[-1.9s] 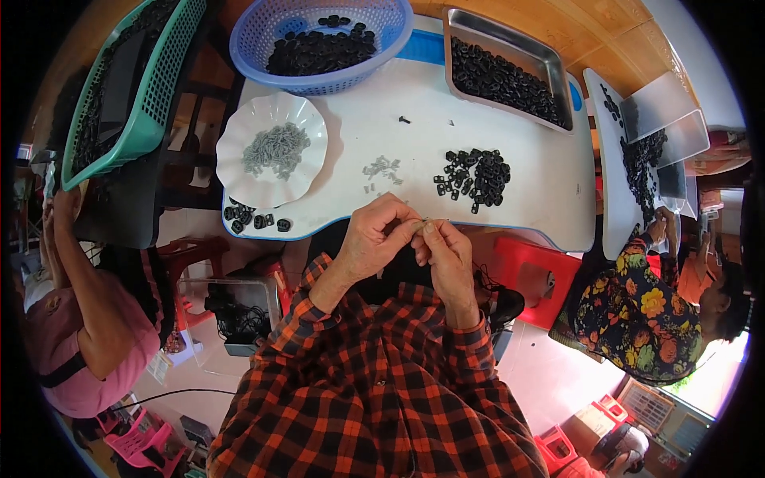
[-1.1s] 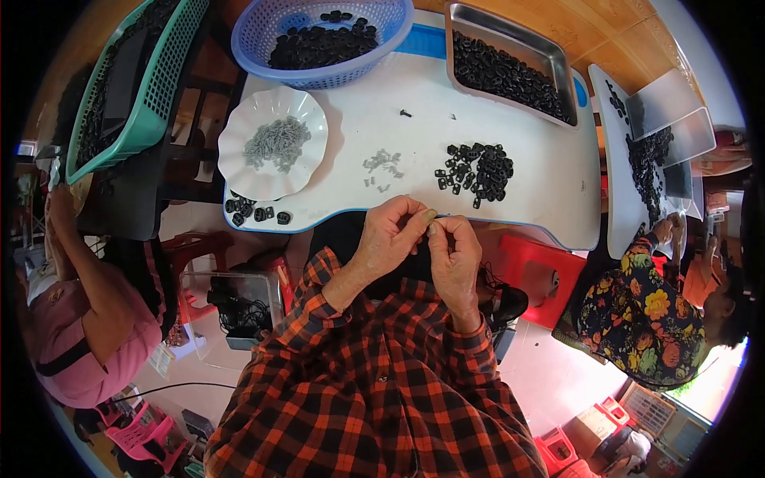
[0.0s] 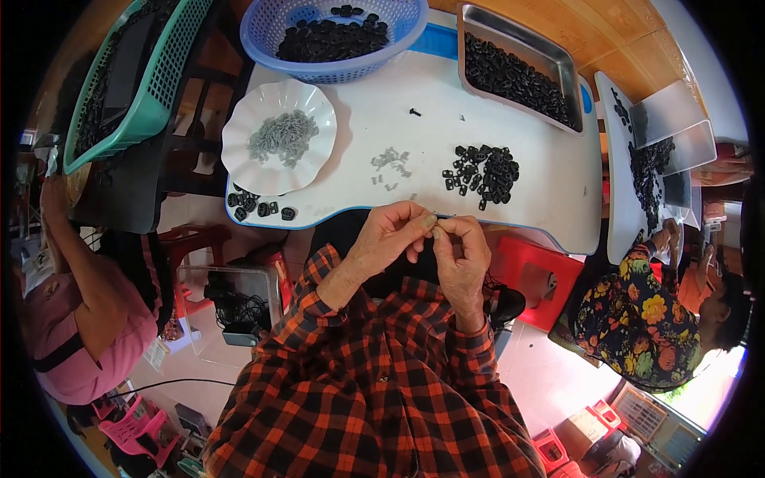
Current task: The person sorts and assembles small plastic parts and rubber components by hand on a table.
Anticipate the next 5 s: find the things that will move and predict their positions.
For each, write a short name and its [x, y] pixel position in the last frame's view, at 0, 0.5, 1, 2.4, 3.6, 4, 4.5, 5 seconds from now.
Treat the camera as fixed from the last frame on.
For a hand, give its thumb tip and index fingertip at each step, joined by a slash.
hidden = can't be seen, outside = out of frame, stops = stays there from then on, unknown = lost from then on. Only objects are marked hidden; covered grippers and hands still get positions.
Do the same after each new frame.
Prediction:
small gray rubber pin: [414, 196] [414, 196] [414, 196] hidden hidden [465, 224] [454, 216] [436, 204]
left hand: [429, 216]/[434, 227] [430, 227]/[432, 226] [431, 222]/[432, 227] [439, 208]/[441, 199] [460, 202]/[458, 194] [459, 223]/[468, 216] [445, 217]/[447, 218] [424, 204]/[435, 205]
right hand: [438, 232]/[444, 227] [442, 232]/[438, 233] [444, 230]/[441, 232] [460, 229]/[460, 229] [468, 229]/[467, 230] [469, 226]/[463, 227] [477, 215]/[474, 218] [465, 199]/[472, 194]

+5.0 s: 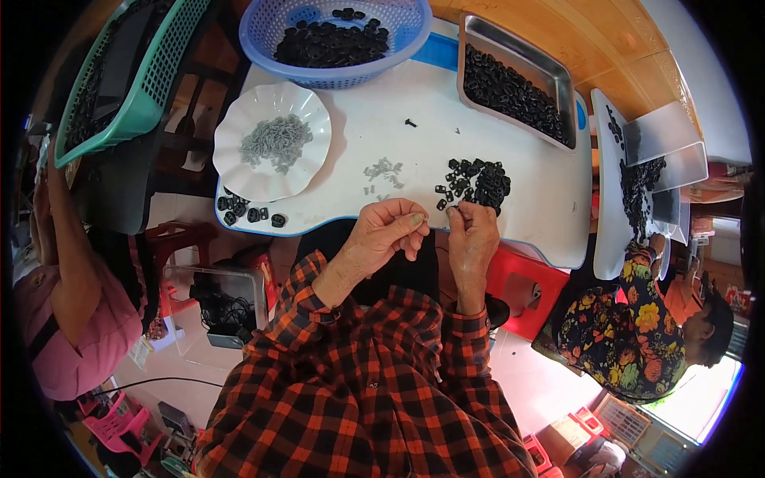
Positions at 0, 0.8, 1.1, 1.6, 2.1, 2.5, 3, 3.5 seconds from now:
small black plastic insert: [452, 208] [422, 219] [419, 219] [411, 223] stops
small gray rubber pin: [427, 216] [416, 217] [412, 216] [409, 219] [409, 219] [410, 221] hidden hidden
left hand: [416, 216]/[425, 217] [407, 212]/[416, 213] [400, 213]/[412, 217] [399, 213]/[409, 218] [400, 215]/[411, 218] stops
right hand: [456, 211]/[463, 207] [430, 224]/[432, 214] [429, 223]/[430, 214] [421, 231]/[426, 216] [422, 231]/[424, 218] [423, 231]/[425, 223] [424, 232]/[428, 223] [422, 232]/[427, 217]

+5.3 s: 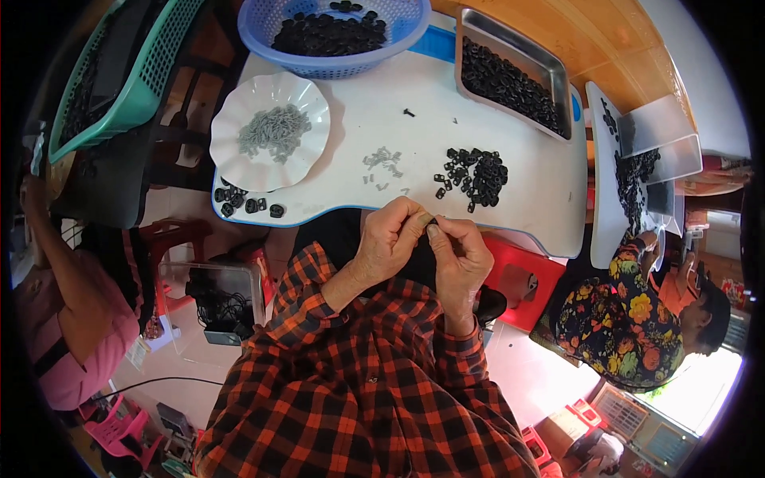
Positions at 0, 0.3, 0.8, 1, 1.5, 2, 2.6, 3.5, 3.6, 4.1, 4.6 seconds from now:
small black plastic insert: [433, 222] [449, 227] hidden hidden hidden [475, 223] [455, 220] [455, 221] [456, 222] [452, 225] [448, 224]
black plastic buckle frame: hidden hidden hidden hidden [476, 201] [455, 215] [437, 215] [435, 222] [436, 222] [433, 221] [439, 226]
left hand: [425, 216]/[423, 221] [443, 223]/[439, 226] [475, 207]/[470, 199] [473, 207]/[469, 196] [473, 207]/[471, 199] [451, 225]/[460, 204] [435, 225]/[443, 206] [427, 231]/[442, 212] [425, 230]/[442, 210] [427, 231]/[439, 209] [429, 229]/[437, 220]
right hand: [436, 229]/[440, 221] [449, 235]/[454, 226] [490, 241]/[492, 236] [487, 241]/[493, 236] [485, 238]/[490, 234] [477, 229]/[482, 219] [458, 227]/[461, 218] [461, 228]/[462, 217] [462, 229]/[464, 218] [455, 232]/[459, 222] [452, 232]/[456, 222]

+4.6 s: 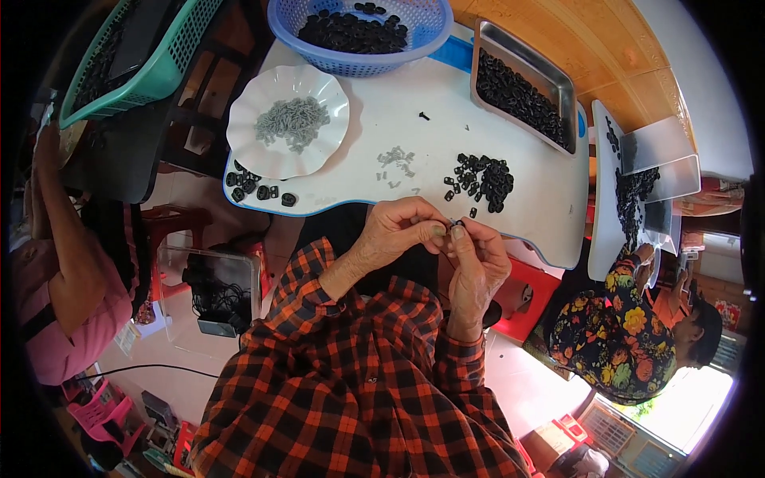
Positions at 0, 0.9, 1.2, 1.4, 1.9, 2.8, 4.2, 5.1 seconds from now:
small black plastic insert: [457, 223] [453, 223] [451, 222] [448, 222] [447, 224] [438, 226] [431, 236] [430, 240]
black plastic buckle frame: [447, 226] [440, 217] [438, 216] [437, 216] [440, 223] [435, 226] [429, 235] [429, 240]
left hand: [438, 228]/[446, 219] [437, 227]/[446, 206] [435, 226]/[446, 206] [434, 226]/[444, 205] [438, 234]/[446, 212] [434, 237]/[443, 217] [426, 245]/[433, 230] [426, 249]/[435, 232]
right hand: [460, 232]/[464, 223] [458, 229]/[460, 223] [457, 228]/[459, 222] [454, 229]/[456, 223] [453, 233]/[456, 225] [445, 232]/[446, 224] [435, 238]/[438, 236] [442, 243]/[437, 242]

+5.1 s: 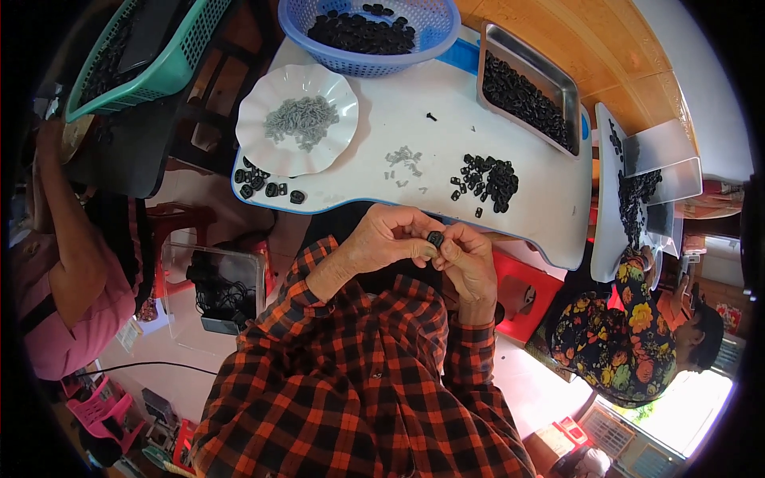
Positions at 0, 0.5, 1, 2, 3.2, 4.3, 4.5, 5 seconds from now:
small black plastic insert: [478, 213] [478, 213] [478, 213] [478, 213] [478, 213] [472, 209] [468, 209] [433, 215]
small gray rubber pin: hidden hidden hidden [401, 187] [435, 233] [422, 214] stops
left hand: [432, 248]/[441, 232] [432, 243]/[440, 227] [391, 60]/[380, 46] [373, 193]/[370, 185] [427, 229]/[430, 229] [411, 211]/[419, 219] [410, 210]/[420, 220] [407, 205]/[416, 217]
right hand: [448, 242]/[442, 242] [440, 241]/[438, 241] [431, 245]/[431, 244] [411, 188]/[413, 186] [457, 226]/[454, 228] [475, 212]/[481, 210] [470, 213]/[474, 209] [436, 218]/[437, 210]

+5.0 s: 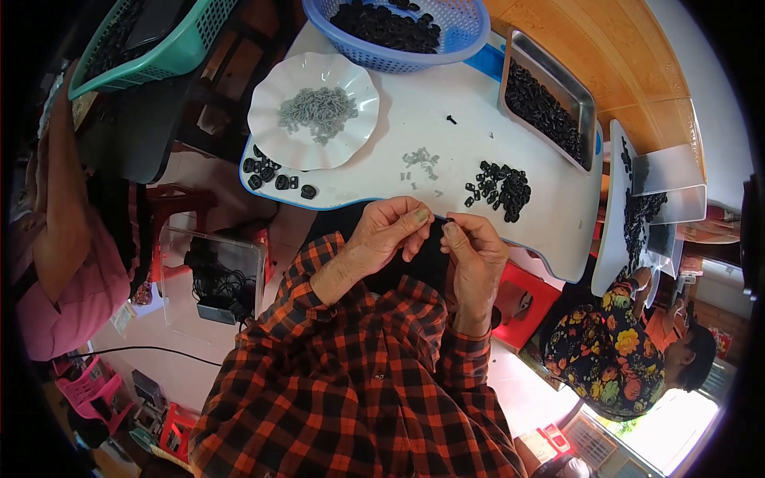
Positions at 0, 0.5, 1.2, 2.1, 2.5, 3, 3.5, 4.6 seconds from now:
small black plastic insert: [448, 221] [436, 222] [436, 220] [437, 221] [438, 221] [447, 224] [477, 235] [512, 249]
left hand: [423, 209]/[431, 221] [420, 211]/[432, 220] [423, 212]/[431, 218] [426, 214]/[429, 218] [431, 218]/[432, 222] [433, 218]/[439, 224] [463, 230]/[461, 230] [499, 218]/[502, 213]
right hand: [451, 225]/[451, 216] [442, 228]/[443, 216] [441, 227]/[444, 218] [443, 229]/[446, 221] [443, 228]/[445, 220] [455, 231]/[454, 220] [477, 245]/[480, 239] [509, 252]/[508, 250]

